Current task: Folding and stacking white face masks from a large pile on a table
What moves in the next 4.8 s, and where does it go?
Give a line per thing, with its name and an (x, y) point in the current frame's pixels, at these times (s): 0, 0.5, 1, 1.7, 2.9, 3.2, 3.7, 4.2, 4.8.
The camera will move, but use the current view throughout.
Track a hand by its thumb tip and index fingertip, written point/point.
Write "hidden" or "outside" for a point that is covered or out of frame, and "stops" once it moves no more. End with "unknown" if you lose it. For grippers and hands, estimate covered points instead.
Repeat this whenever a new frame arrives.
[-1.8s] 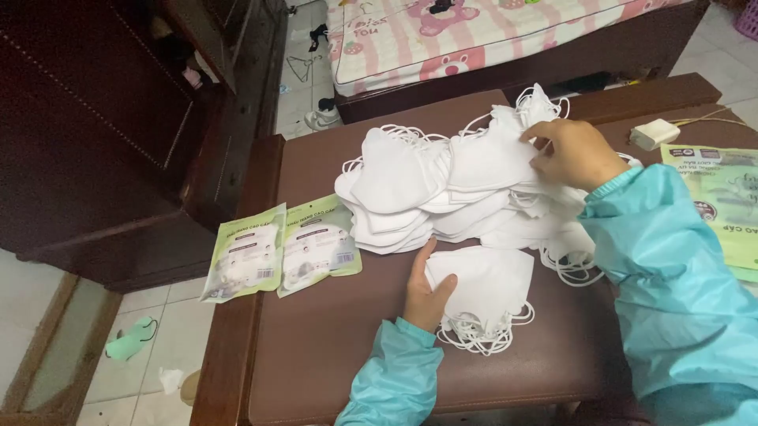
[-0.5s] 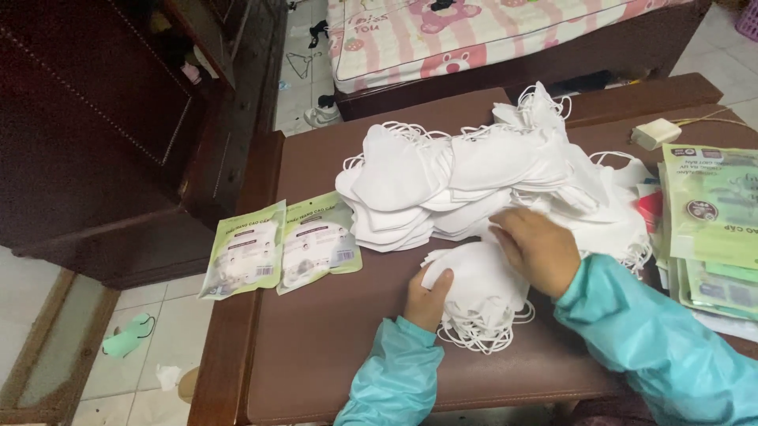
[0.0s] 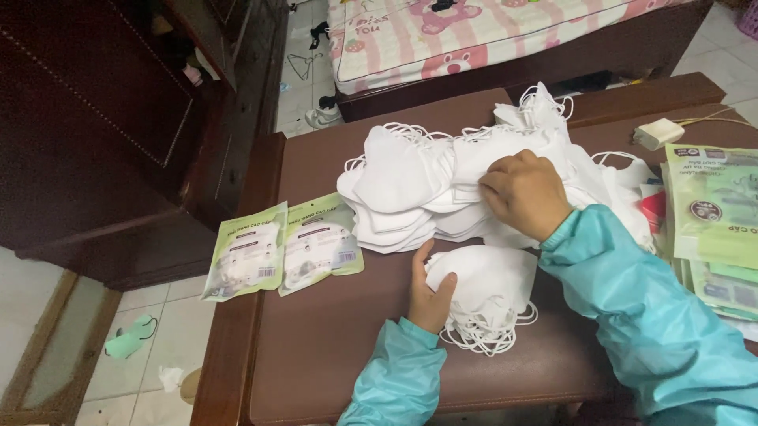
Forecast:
white face mask: (493, 159) (486, 252) (484, 278) (484, 278) (484, 278) hidden hidden hidden hidden
white face mask: hidden (495, 161) (493, 162) (490, 160) (550, 133) (478, 269) (476, 275) (476, 275) hidden
white face mask: hidden hidden hidden hidden (483, 178) (483, 178) (483, 178) (502, 165) (480, 278)
left hand: (452, 276)/(428, 241) (425, 260)/(425, 238) (459, 279)/(426, 240) (462, 279)/(431, 241) (455, 276)/(431, 241) (450, 272)/(426, 241) (457, 276)/(417, 238) (455, 272)/(421, 239) (468, 282)/(431, 239)
right hand: (488, 191)/(485, 184) (490, 206)/(481, 203) (502, 193)/(489, 188) (506, 189)/(497, 182) (617, 120)/(618, 108) (481, 230)/(475, 228) (491, 223)/(483, 213) (539, 174)/(526, 167) (488, 204)/(485, 200)

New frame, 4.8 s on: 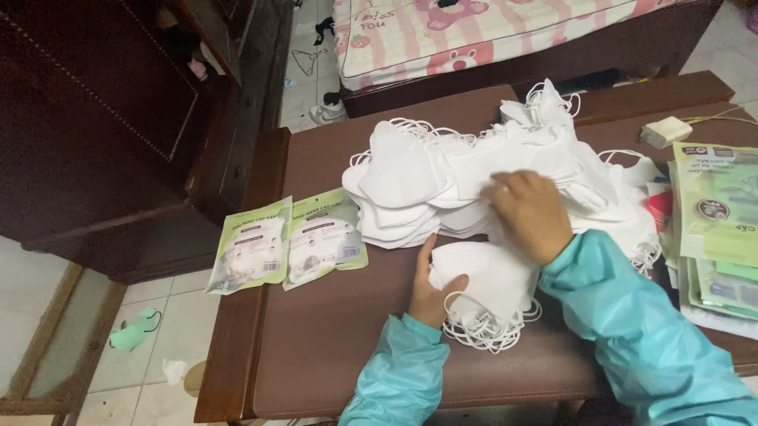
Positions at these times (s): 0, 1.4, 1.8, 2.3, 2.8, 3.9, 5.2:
white face mask: (493, 168) (487, 270) (487, 270) hidden hidden hidden hidden
white face mask: hidden (515, 156) (520, 159) (492, 218) (487, 273) hidden hidden
white face mask: hidden hidden hidden hidden (523, 156) (485, 264) hidden
white face mask: hidden hidden hidden hidden hidden (524, 157) (490, 258)
left hand: (471, 279)/(434, 236) (472, 281)/(437, 238) (466, 279)/(439, 238) (466, 278)/(474, 270) (469, 272)/(469, 272) (430, 260)/(459, 259) (446, 264)/(450, 259)
right hand: (492, 201)/(489, 198) (545, 186)/(534, 154) (547, 176)/(541, 169) (531, 196)/(526, 195) (521, 208)/(515, 193) (497, 234)/(490, 219) (529, 233)/(531, 228)

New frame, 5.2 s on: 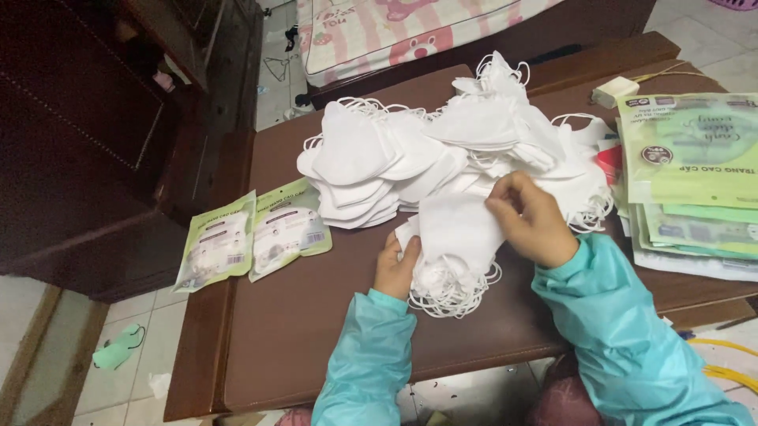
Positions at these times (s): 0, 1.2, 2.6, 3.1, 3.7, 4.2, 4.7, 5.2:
white face mask: (457, 230) (378, 239) hidden hidden hidden hidden hidden hidden
stack of white face masks: (448, 265) (448, 257) (485, 249) stops
white face mask: hidden hidden (426, 248) (407, 256) (407, 256) hidden hidden hidden
white face mask: hidden hidden hidden (482, 233) (479, 228) (422, 268) (397, 258) (397, 258)
white face mask: hidden hidden hidden hidden hidden hidden (480, 233) (456, 247)
left hand: (417, 239)/(422, 236) (355, 242)/(321, 222) (382, 250)/(395, 242) (380, 258)/(367, 239) (382, 261)/(386, 249) (397, 258)/(395, 251) (377, 259)/(380, 245) (379, 250)/(384, 245)
right hand: (492, 201)/(493, 196) (437, 270)/(453, 207) (460, 226)/(462, 214) (502, 225)/(512, 205) (513, 211)/(517, 209) (446, 242)/(447, 238) (507, 226)/(513, 207) (478, 221)/(479, 210)

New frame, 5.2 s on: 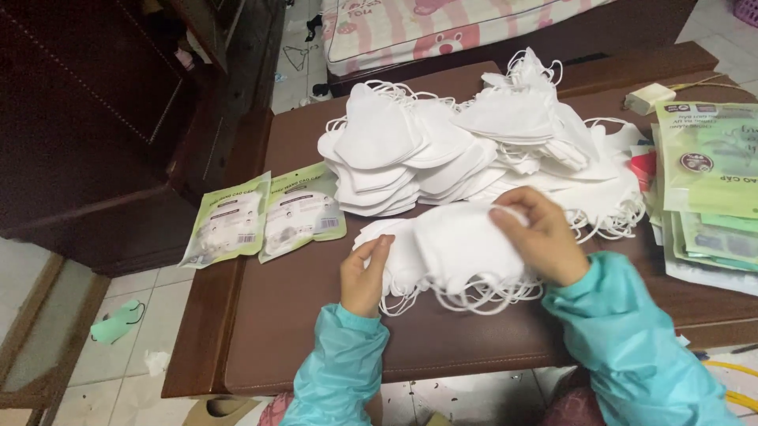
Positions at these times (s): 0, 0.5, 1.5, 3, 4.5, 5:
white face mask: (467, 241) (429, 253) (407, 243) hidden hidden hidden
white face mask: hidden hidden (492, 228) (407, 251) hidden hidden
white face mask: hidden hidden hidden (490, 230) (414, 250) (414, 250)
left hand: (386, 241)/(391, 236) (381, 241)/(390, 240) (377, 239)/(374, 233) (378, 248)/(367, 215) (379, 246)/(386, 235) (381, 247)/(389, 235)
right hand: (492, 215)/(494, 204) (473, 233)/(470, 225) (516, 231)/(530, 197) (517, 211)/(519, 201) (521, 240)/(529, 217) (520, 242)/(526, 230)

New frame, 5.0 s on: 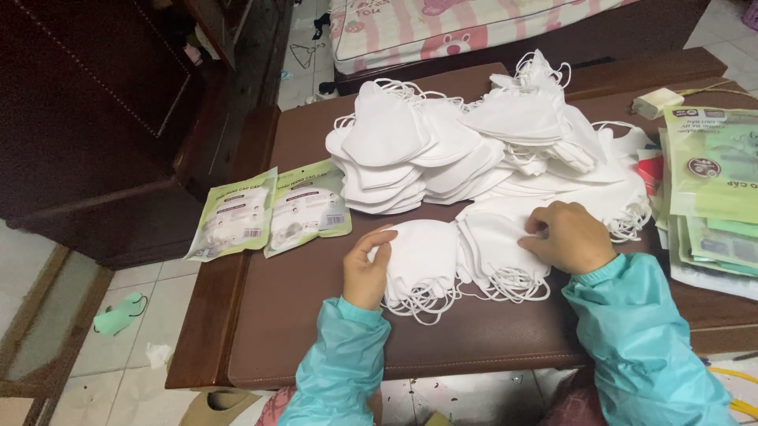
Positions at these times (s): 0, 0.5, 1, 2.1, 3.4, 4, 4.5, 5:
white face mask: (500, 230) (436, 256) (412, 248) hidden hidden hidden hidden hidden
white face mask: hidden hidden (499, 228) (438, 261) hidden hidden hidden hidden
white face mask: hidden hidden hidden hidden (434, 253) (417, 249) (417, 249) hidden
white face mask: hidden hidden hidden hidden hidden (505, 227) (484, 215) (414, 240)
left hand: (387, 245)/(395, 234) (398, 240)/(402, 237) (383, 243)/(367, 218) (415, 245)/(408, 242) (421, 249)/(400, 226) (390, 248)/(403, 240) (389, 231)/(402, 228) (391, 243)/(366, 209)
right hand: (526, 243)/(532, 231) (454, 247)/(460, 232) (520, 242)/(528, 216) (459, 239)/(455, 230) (447, 251)/(451, 214) (531, 223)/(551, 182) (525, 210)/(522, 203) (521, 220)/(543, 191)

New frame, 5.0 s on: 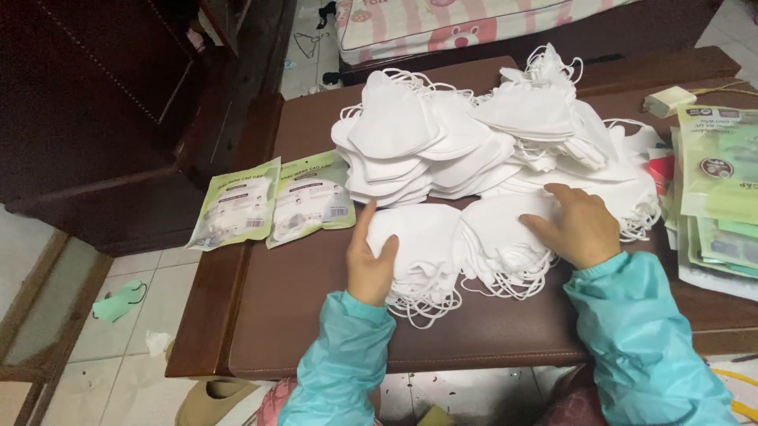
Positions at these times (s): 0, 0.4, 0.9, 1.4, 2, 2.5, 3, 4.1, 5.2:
white face mask: (507, 222) (515, 205) (428, 240) (423, 239) hidden hidden hidden hidden hidden
white face mask: hidden hidden hidden (509, 228) (450, 241) (421, 240) (421, 240) hidden hidden
white face mask: hidden hidden hidden hidden hidden (510, 229) (514, 202) (422, 244) hidden
white face mask: hidden hidden hidden hidden hidden hidden hidden (505, 221) (422, 247)
left hand: (393, 238)/(370, 202) (393, 234)/(396, 221) (401, 240)/(394, 217) (399, 240)/(403, 225) (420, 241)/(412, 233) (393, 239)/(382, 209) (400, 234)/(402, 227) (395, 240)/(399, 226) (393, 238)/(394, 236)
right hand: (525, 217)/(548, 189) (556, 190)/(560, 181) (500, 219)/(507, 195) (535, 230)/(540, 218) (477, 236)/(477, 225) (523, 235)/(545, 205) (545, 195)/(549, 189) (520, 214)/(530, 207) (520, 229)/(528, 219)

